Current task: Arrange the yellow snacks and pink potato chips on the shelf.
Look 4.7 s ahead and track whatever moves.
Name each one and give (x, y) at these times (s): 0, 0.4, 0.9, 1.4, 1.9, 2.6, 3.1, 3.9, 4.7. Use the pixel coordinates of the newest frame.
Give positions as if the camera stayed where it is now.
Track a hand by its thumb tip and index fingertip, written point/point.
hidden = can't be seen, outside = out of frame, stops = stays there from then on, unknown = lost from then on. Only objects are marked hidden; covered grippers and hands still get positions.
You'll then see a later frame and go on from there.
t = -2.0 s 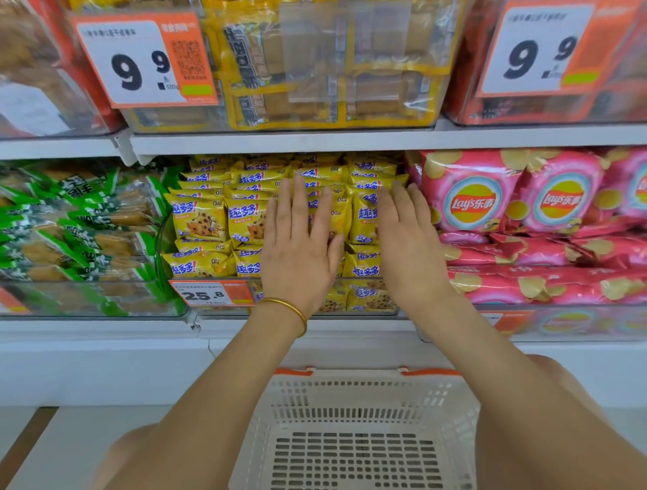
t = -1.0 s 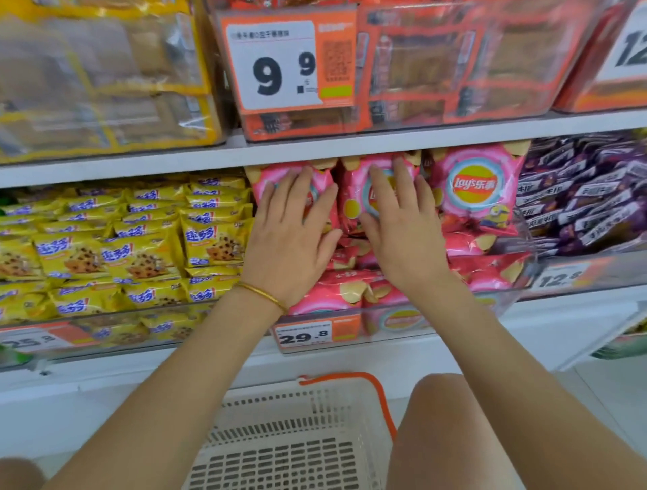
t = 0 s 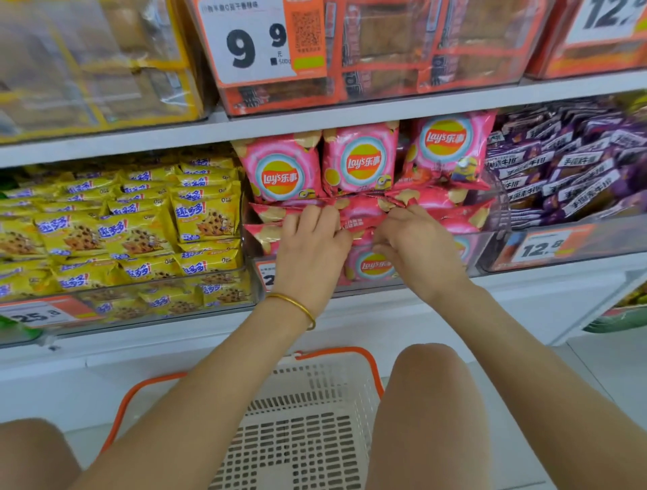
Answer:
pink Lay's chip bag: (447, 150) (447, 150) (457, 152) (438, 150) (444, 149) (444, 149) (444, 151) (437, 151) (434, 154)
left hand: (334, 240)/(328, 242) (338, 252)/(338, 247) (340, 201)/(347, 167) (335, 204)/(352, 140) (310, 200)/(307, 153) (273, 193)/(305, 130) (303, 202)/(307, 146) (345, 192)/(358, 149) (320, 201)/(299, 153)
right hand: (382, 256)/(387, 253) (389, 258)/(392, 256) (407, 178)/(440, 140) (417, 181)/(439, 133) (366, 196)/(374, 148) (338, 195)/(350, 134) (387, 173)/(405, 139) (413, 172)/(460, 123) (402, 196)/(439, 152)

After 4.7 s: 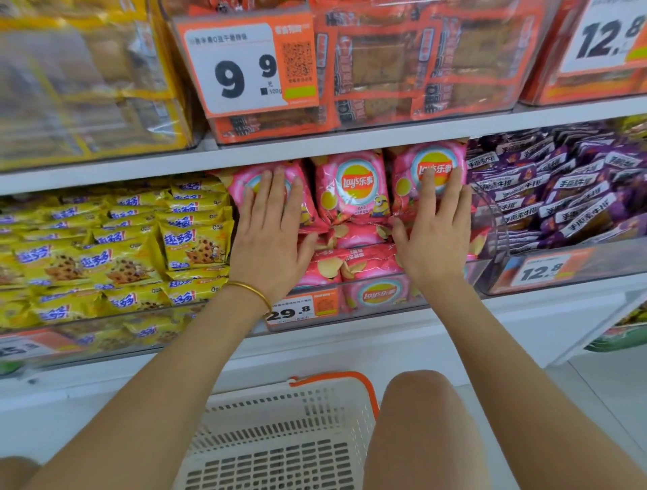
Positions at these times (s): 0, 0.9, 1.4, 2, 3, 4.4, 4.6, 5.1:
left hand: (314, 227)/(292, 178) (315, 233)/(299, 180) (353, 236)/(346, 196) (348, 238)/(344, 204) (306, 224)/(294, 178) (343, 293)/(328, 249) (349, 291)/(329, 246) (373, 291)/(362, 248)
right hand: (398, 219)/(434, 176) (333, 206)/(334, 173) (414, 194)/(462, 159) (421, 194)/(462, 154) (374, 200)/(383, 165) (410, 263)/(409, 243) (436, 264)/(428, 231) (418, 272)/(421, 249)

